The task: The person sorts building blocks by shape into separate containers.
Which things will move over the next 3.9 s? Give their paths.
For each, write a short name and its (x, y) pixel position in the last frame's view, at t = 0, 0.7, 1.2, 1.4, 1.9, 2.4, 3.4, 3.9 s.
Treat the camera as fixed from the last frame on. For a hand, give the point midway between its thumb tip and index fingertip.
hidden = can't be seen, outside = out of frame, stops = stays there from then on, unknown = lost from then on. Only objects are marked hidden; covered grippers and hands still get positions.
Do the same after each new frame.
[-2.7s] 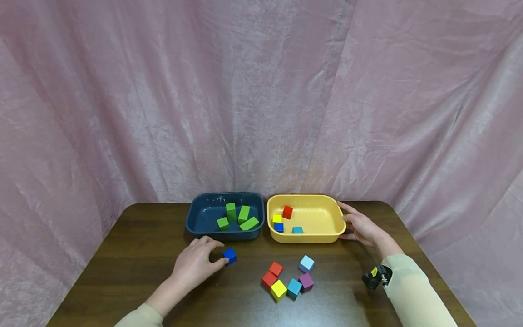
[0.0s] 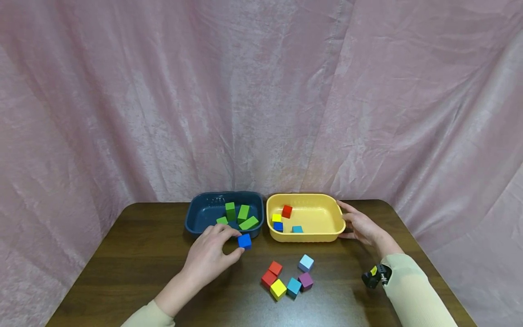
blue cube: (244, 242) (263, 227) (273, 217) (276, 213) (282, 207) (283, 203) (290, 226) (290, 226)
left hand: (241, 243) (257, 229) (268, 218) (271, 214) (276, 207) (278, 204) (285, 206) (281, 205)

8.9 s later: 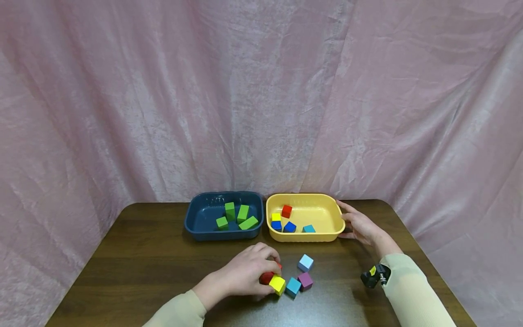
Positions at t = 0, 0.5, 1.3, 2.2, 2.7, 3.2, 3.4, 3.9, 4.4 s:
yellow cube: (278, 284) (278, 272) (279, 247) (284, 220) (287, 209) (293, 209) (296, 211) (300, 215) (298, 227)
left hand: (276, 282) (276, 271) (275, 246) (280, 220) (283, 208) (290, 208) (292, 209) (297, 214) (297, 212)

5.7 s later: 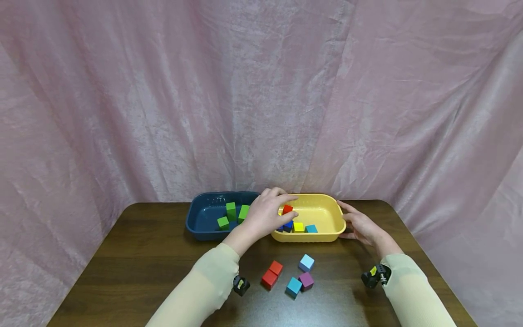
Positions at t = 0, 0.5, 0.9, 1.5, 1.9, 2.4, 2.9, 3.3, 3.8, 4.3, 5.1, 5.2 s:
red cube: (269, 280) (269, 280) (269, 280) (269, 280) (269, 280) (269, 280) (269, 280) (268, 278) (268, 277) (265, 273) (268, 258) (268, 253)
left hand: (295, 206) (295, 206) (291, 211) (278, 228) (272, 240) (268, 264) (266, 280) (266, 282) (264, 281) (260, 275) (262, 260) (262, 256)

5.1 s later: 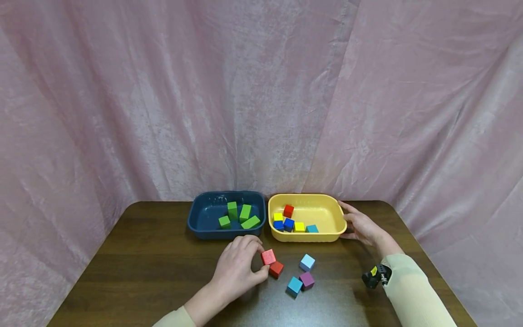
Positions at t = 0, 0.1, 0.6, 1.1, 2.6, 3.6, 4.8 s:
red cube: (269, 258) (270, 253) (271, 236) (281, 223) (300, 204) (298, 209) (289, 229)
left hand: (263, 260) (264, 256) (266, 238) (274, 224) (294, 204) (292, 208) (288, 208)

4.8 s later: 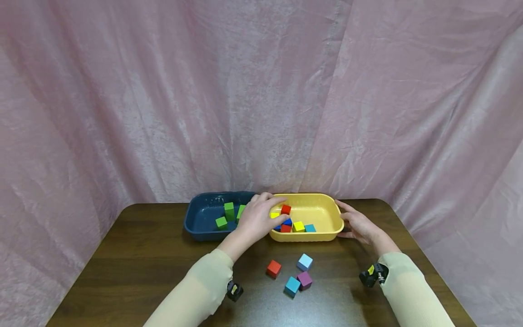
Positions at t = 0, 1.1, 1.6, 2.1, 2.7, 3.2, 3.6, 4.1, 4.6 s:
left hand: (285, 208) (280, 222) (279, 239) (276, 255) (271, 266) (271, 266) (271, 266) (272, 267) (275, 264)

